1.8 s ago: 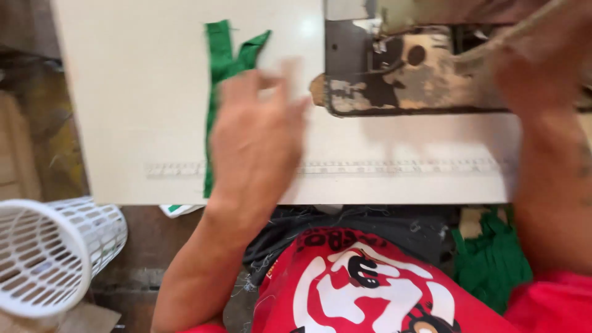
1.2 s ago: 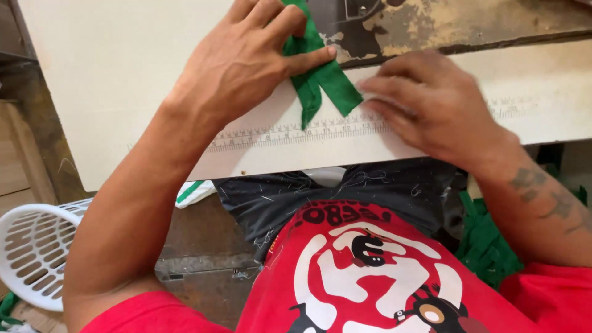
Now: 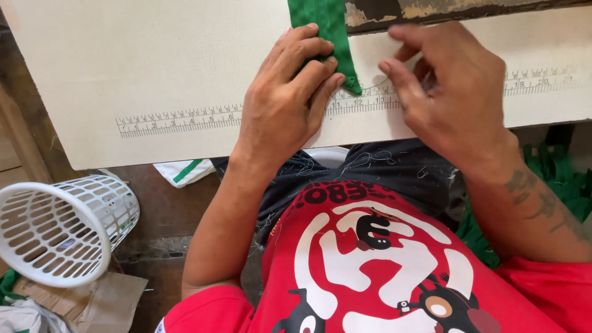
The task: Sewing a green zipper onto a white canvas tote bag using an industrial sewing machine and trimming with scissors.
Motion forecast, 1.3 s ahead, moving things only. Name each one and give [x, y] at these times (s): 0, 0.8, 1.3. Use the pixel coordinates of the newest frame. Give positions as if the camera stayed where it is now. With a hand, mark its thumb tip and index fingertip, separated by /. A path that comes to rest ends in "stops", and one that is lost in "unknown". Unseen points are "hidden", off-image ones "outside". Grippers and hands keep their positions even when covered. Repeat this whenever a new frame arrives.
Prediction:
left hand: [342, 72]/[334, 68] [345, 68]/[332, 75] [339, 70]/[335, 16]
right hand: [377, 66]/[385, 51] [352, 122]/[353, 88] [350, 126]/[352, 90]

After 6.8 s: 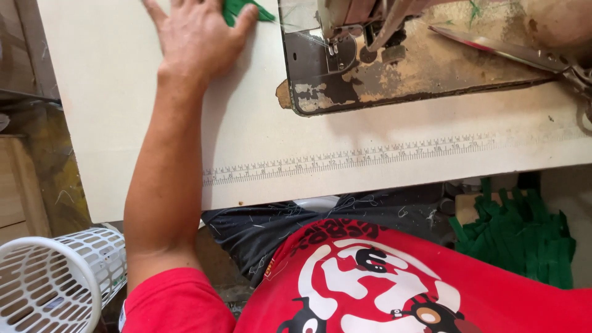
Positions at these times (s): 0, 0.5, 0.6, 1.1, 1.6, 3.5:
green zipper with fabric panel: [239, 9] [176, 65] [181, 72] [163, 87] [161, 87] [256, 130]
large metal scissors: [541, 61] [464, 123] [450, 135] [385, 188] [336, 182] [499, 131]
left hand: [257, 3]/outside [255, 85]/[255, 82] [261, 93]/[265, 85] [262, 97]/[259, 97] [266, 98]/[263, 99] [313, 177]/[297, 120]

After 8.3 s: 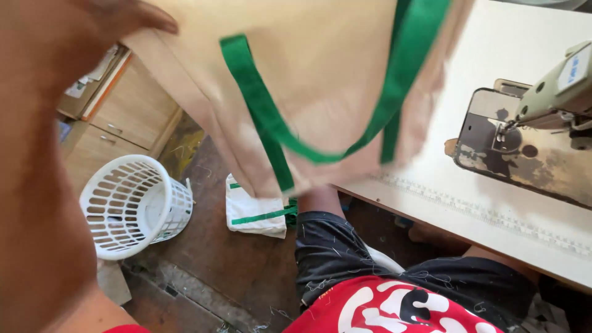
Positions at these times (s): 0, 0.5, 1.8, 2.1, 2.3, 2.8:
white canvas tote bag with green handles: hidden [283, 128] [333, 133] [335, 135] [359, 157] [338, 142]

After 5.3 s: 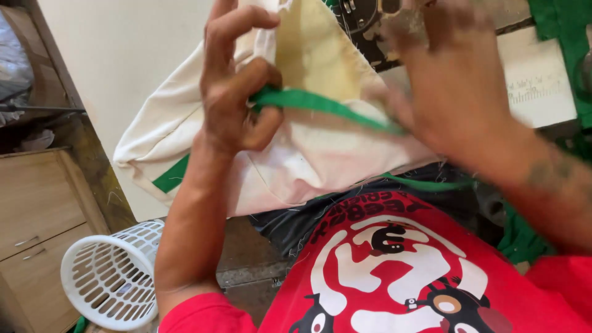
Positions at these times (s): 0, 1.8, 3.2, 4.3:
white canvas tote bag with green handles: [273, 143] [275, 143] [275, 147] [257, 157]
left hand: [265, 95]/[267, 92] [279, 22]/[247, 35] [299, 106]/[295, 61] [298, 97]/[298, 38]
right hand: [372, 88]/[390, 22] [361, 160]/[371, 122] [320, 135]/[297, 62] [320, 117]/[307, 59]

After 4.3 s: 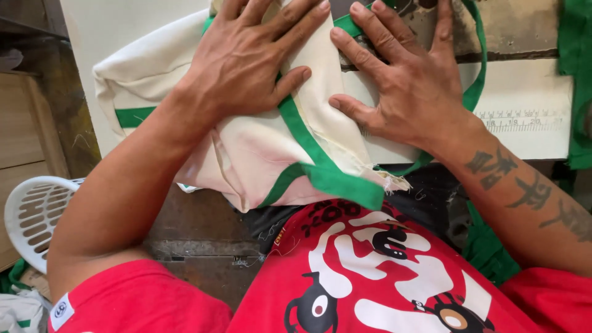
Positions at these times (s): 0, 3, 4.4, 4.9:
white canvas tote bag with green handles: [254, 125] [268, 104] [259, 101] [261, 115]
left hand: [312, 72]/[327, 7] outside/[343, 2] [297, 0]/[302, 8] [319, 71]/[300, 20]
right hand: [330, 98]/[331, 33] [355, 90]/[382, 70] [353, 118]/[341, 101] [322, 97]/[324, 32]

